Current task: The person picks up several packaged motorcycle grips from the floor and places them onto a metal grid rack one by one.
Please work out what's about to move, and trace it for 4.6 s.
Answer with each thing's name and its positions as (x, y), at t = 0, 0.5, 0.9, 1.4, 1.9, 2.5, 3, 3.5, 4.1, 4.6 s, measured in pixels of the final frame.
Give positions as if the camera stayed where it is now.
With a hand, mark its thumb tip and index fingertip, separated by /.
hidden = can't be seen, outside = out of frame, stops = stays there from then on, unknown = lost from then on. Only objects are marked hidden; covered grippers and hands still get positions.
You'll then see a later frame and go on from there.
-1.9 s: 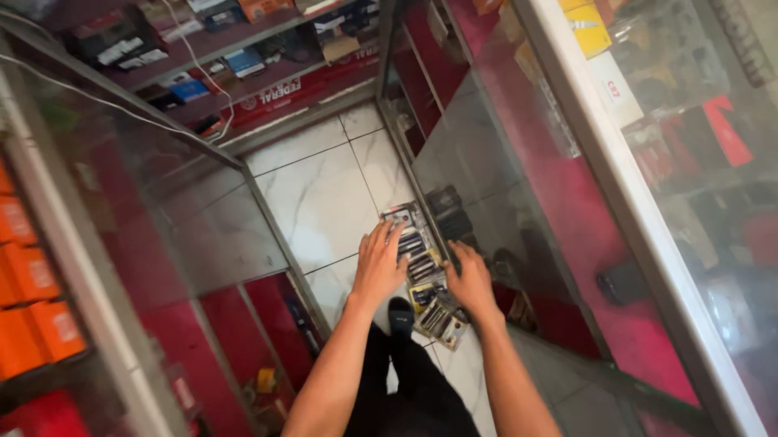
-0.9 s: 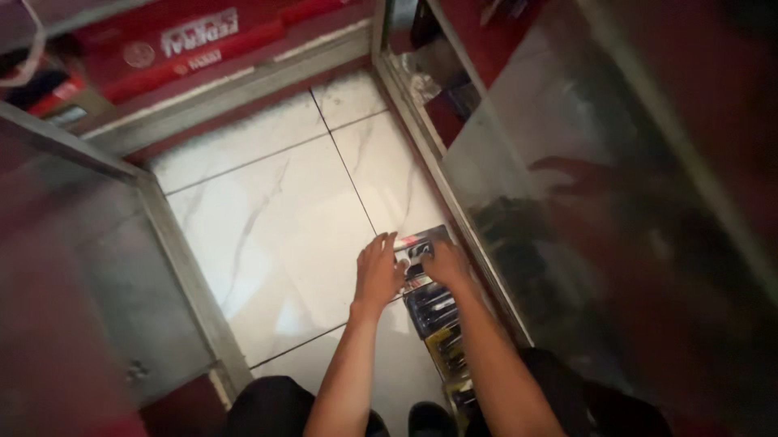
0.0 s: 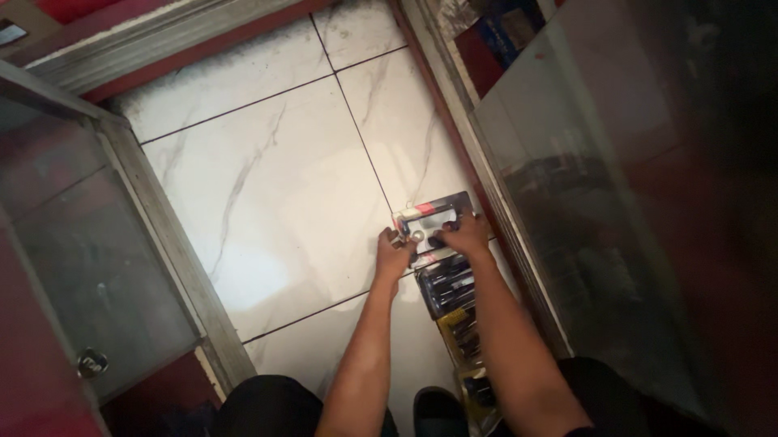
TDX blue and black grip pack: (433, 225) (404, 244) (387, 255) (413, 291) outside hidden hidden hidden hidden hidden
left hand: (416, 239)/(390, 229) (388, 244)/(373, 239) (358, 247)/(354, 240) (368, 278)/(360, 259) outside unknown
right hand: (436, 236)/(461, 210) (430, 240)/(450, 212) (444, 227)/(436, 217) (473, 241)/(469, 251) (626, 392)/(621, 385) unknown

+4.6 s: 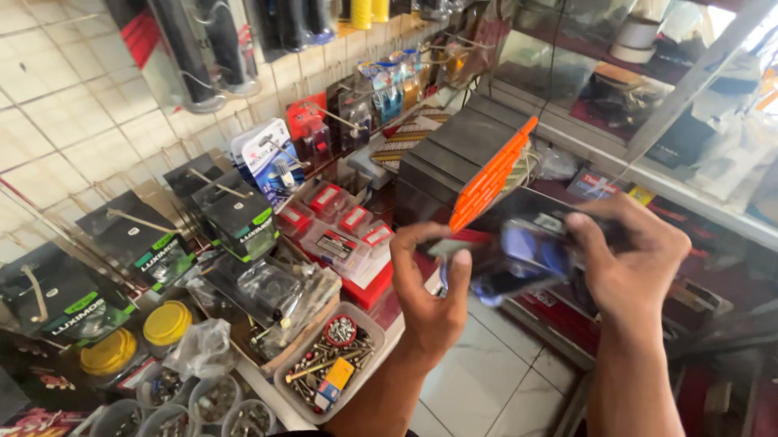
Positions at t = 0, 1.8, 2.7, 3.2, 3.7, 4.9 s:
TDX blue and black grip pack: (517, 255) outside (296, 0) (298, 5) outside hidden
right hand: (575, 216)/(575, 218) outside outside (281, 29)/outside (338, 97)/(351, 8) (604, 291)/(634, 265)

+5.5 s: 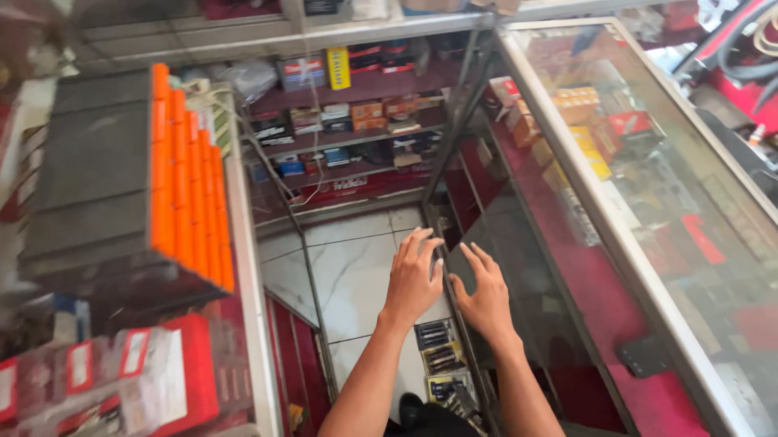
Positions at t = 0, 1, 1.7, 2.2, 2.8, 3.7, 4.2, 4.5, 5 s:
dark blue grip pack: (434, 333) (434, 333) (434, 333) (434, 333) (423, 319) (414, 316) (421, 296) (427, 291) (429, 295)
left hand: (439, 263)/(439, 242) (464, 305)/(465, 280) (431, 285)/(434, 270) (426, 288)/(424, 277) (423, 298)/(417, 294) (411, 287)/(407, 290) (414, 279)/(418, 278) (421, 279)/(422, 275) (433, 290)/(433, 283)
right hand: (452, 278)/(464, 244) (479, 314)/(486, 292) (447, 289)/(452, 276) (438, 285)/(442, 277) (432, 297)/(439, 291) (438, 287)/(436, 284) (442, 267)/(441, 270) (453, 266)/(450, 270) (470, 275)/(464, 283)

